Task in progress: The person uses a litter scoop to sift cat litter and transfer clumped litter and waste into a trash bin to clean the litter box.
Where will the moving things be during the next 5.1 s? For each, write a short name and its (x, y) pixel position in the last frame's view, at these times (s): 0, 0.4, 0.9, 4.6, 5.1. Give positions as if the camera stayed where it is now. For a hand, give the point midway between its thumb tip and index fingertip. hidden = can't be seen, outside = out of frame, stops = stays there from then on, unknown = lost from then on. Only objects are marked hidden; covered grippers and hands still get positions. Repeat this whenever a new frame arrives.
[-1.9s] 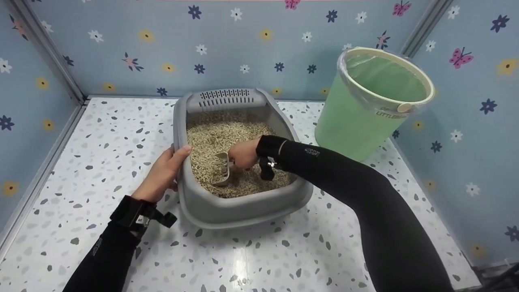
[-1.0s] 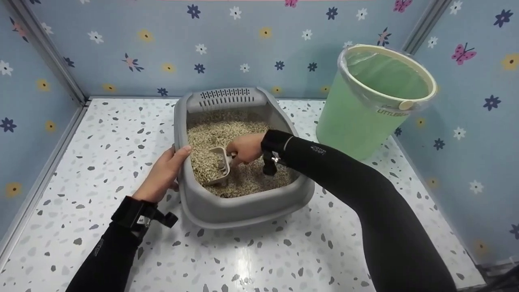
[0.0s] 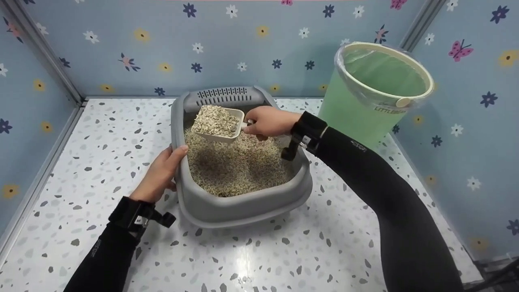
beige slotted litter scoop: (225, 125) (233, 108) (239, 104) (260, 133) (261, 129)
right hand: (243, 129) (249, 118) (253, 115) (267, 143) (272, 143)

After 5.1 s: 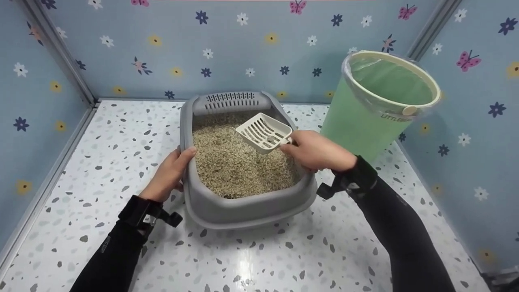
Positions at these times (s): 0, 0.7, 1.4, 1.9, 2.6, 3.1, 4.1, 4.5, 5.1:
beige slotted litter scoop: (268, 134) (281, 118) (349, 72) (389, 68) (394, 74) (387, 75) (386, 59) (310, 76) (251, 131)
right hand: (279, 148) (291, 133) (354, 94) (388, 86) (408, 93) (405, 93) (396, 80) (320, 96) (265, 136)

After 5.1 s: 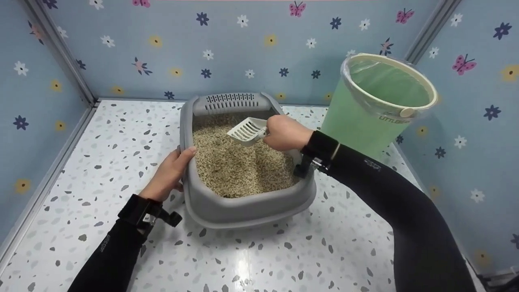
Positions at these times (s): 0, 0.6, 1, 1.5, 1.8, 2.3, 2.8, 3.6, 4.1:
beige slotted litter scoop: (251, 131) (236, 145) (236, 147) (248, 148) stops
left hand: (190, 148) (189, 148) (190, 147) (190, 148) (191, 146) (189, 147) (192, 150) (186, 138) (178, 158)
right hand: (265, 136) (248, 145) (250, 154) (263, 111) (294, 116) (292, 137) (290, 144) (291, 157) (289, 136)

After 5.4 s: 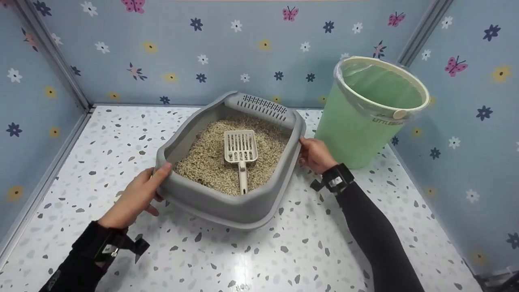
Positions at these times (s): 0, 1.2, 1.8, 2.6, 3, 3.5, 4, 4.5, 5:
gray plastic litter box: (232, 160) (225, 154) (231, 149) (232, 142) (228, 140) (229, 140) (228, 142) (230, 142) (234, 143)
left hand: (159, 162) (163, 162) (157, 148) (144, 146) (159, 154) (156, 147) (159, 139) (170, 133) (184, 142)
right hand: (293, 138) (305, 139) (310, 152) (305, 158) (298, 147) (298, 155) (297, 154) (300, 155) (306, 156)

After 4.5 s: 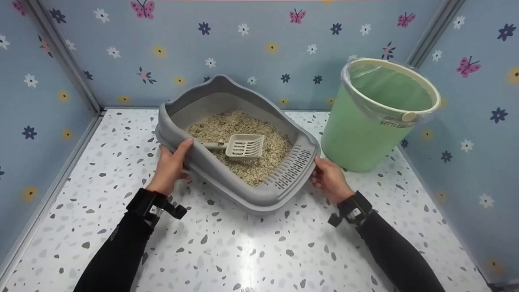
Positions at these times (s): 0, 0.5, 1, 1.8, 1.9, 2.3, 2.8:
left hand: (178, 136) (191, 145) (200, 153) (192, 149) (193, 154) (192, 152) (192, 148)
right hand: (307, 158) (312, 158) (308, 148) (302, 157) (299, 154) (297, 159) (299, 166)

